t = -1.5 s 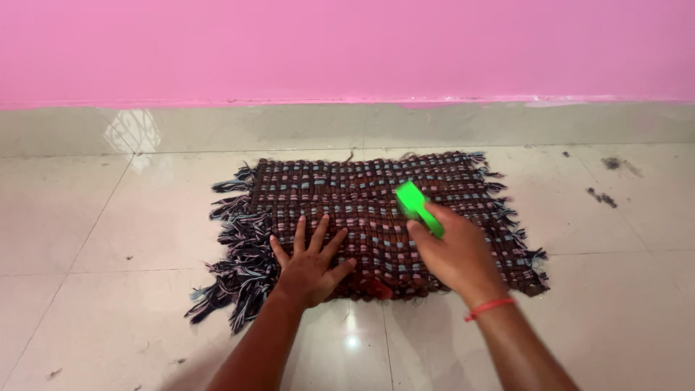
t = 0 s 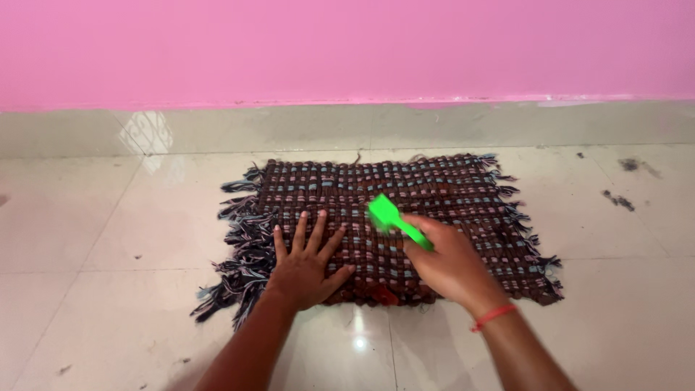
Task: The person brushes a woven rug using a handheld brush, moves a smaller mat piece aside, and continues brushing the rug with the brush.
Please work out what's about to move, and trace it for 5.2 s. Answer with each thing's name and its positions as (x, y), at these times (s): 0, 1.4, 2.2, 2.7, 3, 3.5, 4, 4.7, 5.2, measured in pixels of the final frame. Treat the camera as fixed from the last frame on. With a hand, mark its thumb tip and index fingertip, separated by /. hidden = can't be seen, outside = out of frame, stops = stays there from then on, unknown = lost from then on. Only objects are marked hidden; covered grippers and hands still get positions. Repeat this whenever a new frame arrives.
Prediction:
green handheld brush: (396, 220) (394, 259) (407, 226) (435, 285) (433, 229) (433, 237) (442, 278) (367, 244) (347, 237)
left hand: (351, 268)/(341, 227) (340, 260)/(331, 225) (341, 260)/(332, 226) (340, 260)/(333, 226) (342, 260)/(333, 225) (344, 263)/(332, 226) (344, 262)/(332, 226) (331, 261)/(326, 223) (330, 261)/(328, 223)
right hand: (417, 254)/(408, 230) (422, 262)/(404, 260) (440, 243)/(426, 233) (479, 288)/(449, 285) (452, 243)/(443, 229) (459, 258)/(446, 245) (473, 279)/(456, 279) (385, 259)/(374, 249) (362, 253)/(356, 239)

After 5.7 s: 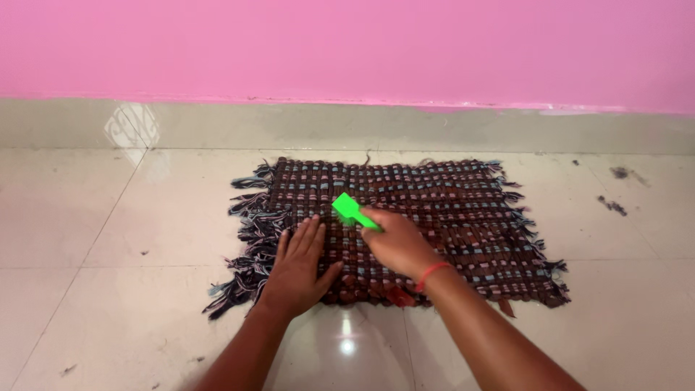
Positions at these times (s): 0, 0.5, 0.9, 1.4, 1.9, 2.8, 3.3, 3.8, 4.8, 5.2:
green handheld brush: (355, 213) (361, 254) (332, 257) (313, 216) (316, 210) (311, 222) (317, 202) (321, 285) (350, 255) (380, 209)
left hand: (338, 264)/(319, 223) (311, 265)/(307, 222) (298, 260)/(283, 212) (274, 239)/(270, 220) (256, 228)/(264, 217) (259, 229)/(262, 220) (262, 232)/(268, 217) (259, 234)/(265, 221) (306, 256)/(269, 210) (309, 270)/(294, 208)
right hand: (365, 232)/(360, 211) (386, 273)/(374, 255) (347, 276)/(335, 261) (325, 229)/(316, 216) (333, 225)/(320, 215) (317, 240)/(317, 225) (329, 210)/(330, 201) (339, 289)/(332, 278) (362, 273)/(356, 261) (390, 232)/(389, 219)

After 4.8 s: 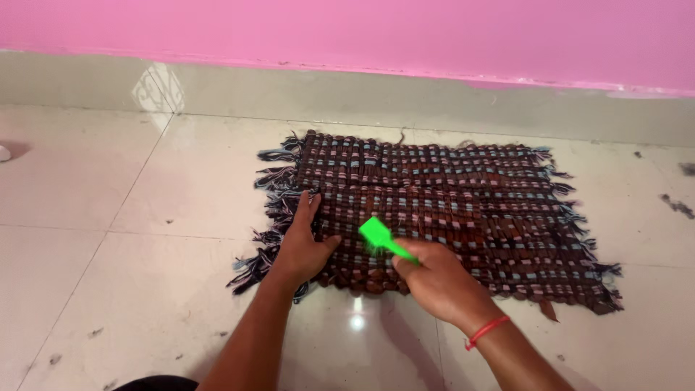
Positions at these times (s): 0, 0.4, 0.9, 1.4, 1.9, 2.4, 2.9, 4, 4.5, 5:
green handheld brush: (386, 240) (419, 194) (397, 261) (423, 219) (431, 221) (404, 233) (386, 249) (477, 286) (507, 254) (472, 218)
left hand: (337, 238)/(301, 188) (339, 252)/(328, 187) (347, 247)/(334, 195) (354, 244)/(341, 203) (354, 243)/(342, 204) (352, 242)/(342, 206) (340, 232)/(343, 206) (339, 231)/(341, 206) (338, 230)/(340, 205) (366, 251)/(340, 206)
right hand: (398, 260)/(390, 246) (430, 219)/(428, 205) (434, 270)/(414, 268) (431, 242)/(428, 223) (439, 236)/(434, 220) (416, 253)/(409, 233) (407, 264)/(394, 245) (511, 280)/(487, 280) (535, 257)/(515, 248) (491, 234)/(481, 219)

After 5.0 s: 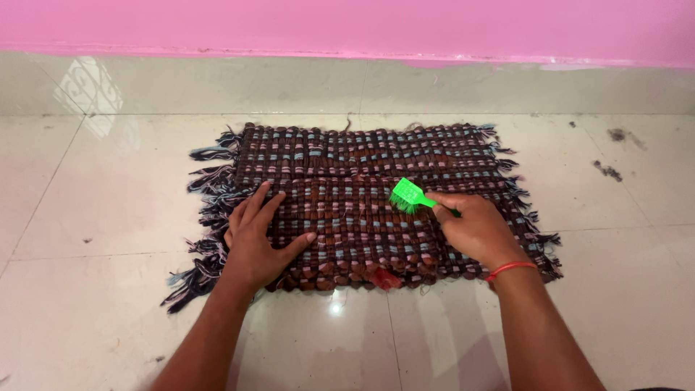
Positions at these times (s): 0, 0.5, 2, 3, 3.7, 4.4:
green handheld brush: (417, 198) (407, 220) (436, 219) (437, 200) (390, 233) (409, 246)
left hand: (313, 243)/(283, 198) (312, 242)/(283, 197) (302, 231)/(277, 192) (303, 229)/(278, 192) (297, 241)/(271, 200) (300, 267)/(276, 209)
right hand: (436, 211)/(427, 197) (433, 231)/(421, 221) (464, 223)/(458, 222) (465, 210)/(462, 206) (426, 228)/(422, 223) (434, 246)/(430, 248)

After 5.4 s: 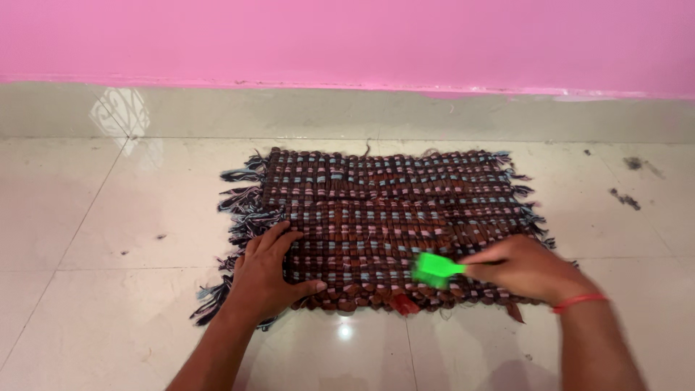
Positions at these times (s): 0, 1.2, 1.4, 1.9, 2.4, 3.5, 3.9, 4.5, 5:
green handheld brush: (445, 268) (483, 217) (424, 242) (426, 267) (446, 266) (334, 278) (328, 250) (294, 301) (309, 306)
left hand: (322, 291)/(297, 234) (322, 294)/(298, 234) (324, 293)/(297, 235) (322, 292)/(297, 234) (323, 292)/(296, 235) (306, 291)/(291, 220) (295, 304)/(283, 216) (255, 283)/(288, 222) (261, 275)/(281, 217)
right hand: (465, 271)/(463, 268) (487, 230)/(496, 227) (446, 246)/(448, 243) (445, 270)/(445, 269) (470, 273)/(475, 269) (345, 286)/(337, 279) (342, 278)/(339, 283) (317, 304)/(298, 297) (341, 305)/(324, 303)

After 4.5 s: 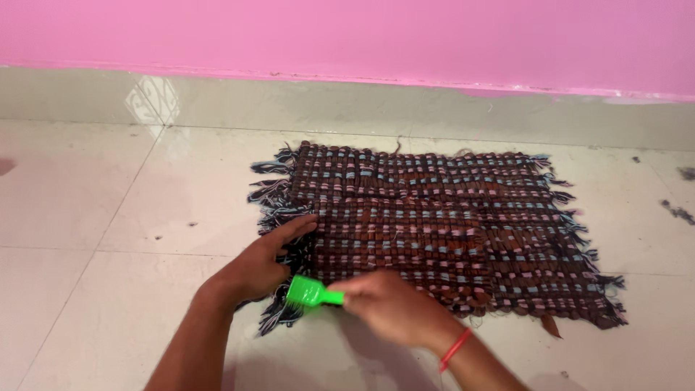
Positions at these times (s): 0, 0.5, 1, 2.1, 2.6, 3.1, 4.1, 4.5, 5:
green handheld brush: (318, 294) (332, 300) (337, 263) (385, 261) (402, 244) (406, 251) (437, 308) (446, 248) (483, 291)
left hand: (280, 273)/(314, 214) (285, 266)/(307, 209) (291, 240)/(302, 209) (292, 227)/(314, 227) (295, 231)/(300, 211) (294, 236)/(298, 211) (297, 240)/(309, 223) stops
right hand: (340, 299)/(322, 290) (364, 302)/(346, 298) (369, 273)/(352, 263) (416, 277)/(396, 269) (421, 259)/(408, 258) (427, 263)/(415, 261) (456, 290)/(446, 296) (461, 263)/(451, 261) (509, 282)/(496, 281)

